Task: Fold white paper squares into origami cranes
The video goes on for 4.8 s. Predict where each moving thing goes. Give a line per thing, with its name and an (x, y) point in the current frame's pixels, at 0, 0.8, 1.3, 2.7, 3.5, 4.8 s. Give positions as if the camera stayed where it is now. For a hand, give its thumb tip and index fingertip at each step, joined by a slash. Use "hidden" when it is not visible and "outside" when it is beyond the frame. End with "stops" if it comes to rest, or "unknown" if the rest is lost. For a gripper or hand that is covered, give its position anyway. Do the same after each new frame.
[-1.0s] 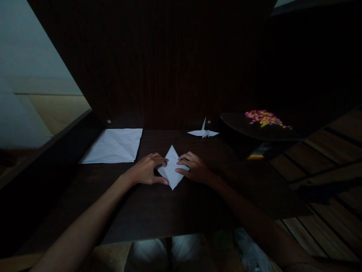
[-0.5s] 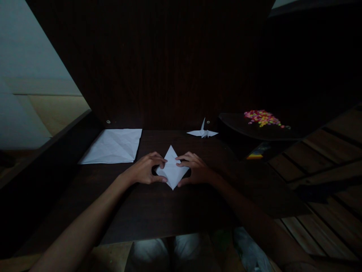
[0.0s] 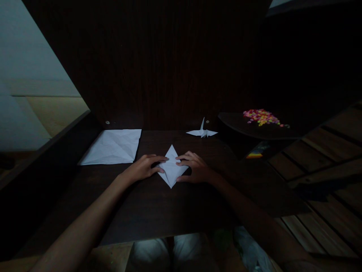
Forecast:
partly folded white origami paper: (172, 167) (173, 166) (173, 166) (174, 170) (174, 174) (173, 167)
left hand: (164, 171)/(168, 161) (161, 168)/(168, 163) (162, 167)/(169, 159) (167, 165)/(168, 155) (174, 166)/(171, 155) (160, 170)/(174, 165)
right hand: (178, 183)/(176, 167) (180, 177)/(175, 160) (183, 171)/(174, 159) (181, 163)/(182, 164) (183, 158)/(185, 164) (176, 168)/(173, 160)

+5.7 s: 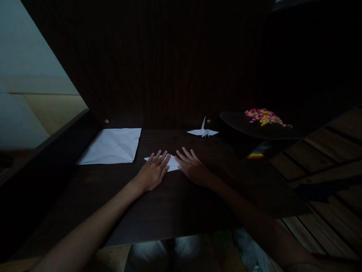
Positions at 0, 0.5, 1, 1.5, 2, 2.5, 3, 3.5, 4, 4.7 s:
partly folded white origami paper: (170, 162) (166, 159) (166, 158) (164, 157) (169, 156) (171, 158) (175, 159) (177, 164) stops
left hand: (168, 168)/(172, 157) (163, 162)/(162, 152) (164, 162)/(162, 151) (164, 161)/(161, 149) (174, 172)/(171, 155) (178, 174)/(173, 158) (180, 175)/(173, 163) (175, 173)/(180, 168) (171, 179)/(176, 163) (172, 180)/(176, 161)
right hand: (179, 168)/(173, 158) (179, 167)/(172, 160) (183, 169)/(177, 164) (181, 163)/(178, 160) (189, 156)/(183, 152) (176, 167)/(177, 154) (182, 160)/(186, 149) (183, 157)/(182, 151) (178, 174)/(178, 154) (174, 183)/(178, 153)

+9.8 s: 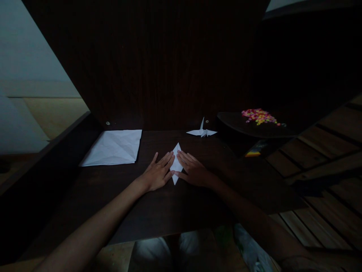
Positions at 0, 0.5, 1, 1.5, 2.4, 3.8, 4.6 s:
partly folded white origami paper: (176, 163) (179, 169) (175, 169) (166, 160) stops
left hand: (174, 172)/(177, 157) (178, 179)/(180, 165) (170, 178)/(180, 166) (166, 165)/(169, 161) (169, 166)/(168, 158) (170, 168)/(173, 158) (169, 169)/(174, 160)
right hand: (175, 173)/(175, 156) (180, 164)/(179, 153) (187, 158)/(183, 152) (186, 161)/(183, 161) (188, 158)/(186, 159) (190, 159)/(184, 161) (185, 163)/(183, 162)

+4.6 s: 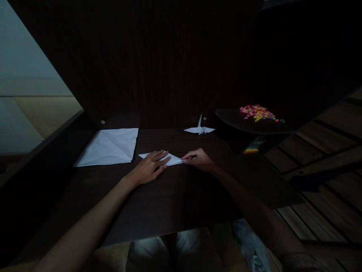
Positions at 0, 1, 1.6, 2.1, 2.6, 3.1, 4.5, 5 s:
partly folded white origami paper: (165, 159) (158, 162) (157, 162) (157, 162) (157, 161) (157, 161) (163, 162) (172, 158)
left hand: (166, 167)/(172, 158) (175, 167)/(177, 164) (175, 167)/(178, 165) (174, 168)/(179, 167) (174, 168)/(179, 166) (174, 169)/(180, 166) (173, 167)/(176, 164) (171, 168)/(176, 167)
right hand: (183, 162)/(181, 161) (182, 168)/(179, 168) (179, 171)/(180, 172) (183, 168)/(180, 168) (180, 167)/(179, 168) (179, 165)/(178, 166) (179, 167)/(178, 166) (178, 168)/(177, 169)

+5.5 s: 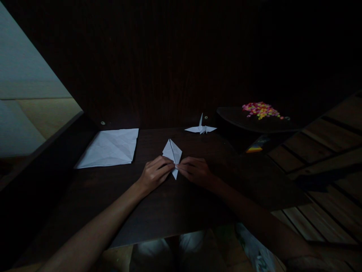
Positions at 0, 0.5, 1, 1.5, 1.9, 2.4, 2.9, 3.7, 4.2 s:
partly folded white origami paper: (173, 158) (174, 158) (174, 157) (176, 157) (177, 157) (177, 157) (177, 158) (177, 167) (177, 167)
left hand: (171, 170)/(176, 167) (170, 170)/(177, 166) (171, 169)/(177, 164) (171, 171)/(179, 167) (173, 172)/(178, 168) (174, 173)/(180, 168) (177, 176)/(179, 168) (176, 176)/(176, 167) (168, 167)/(175, 165)
right hand: (180, 168)/(176, 170) (179, 169)/(177, 170) (180, 166)/(177, 166) (180, 165)/(178, 164) (180, 164)/(178, 164) (181, 165)/(178, 164) (183, 163)/(178, 160) (182, 161)/(179, 161) (179, 165)/(175, 155)

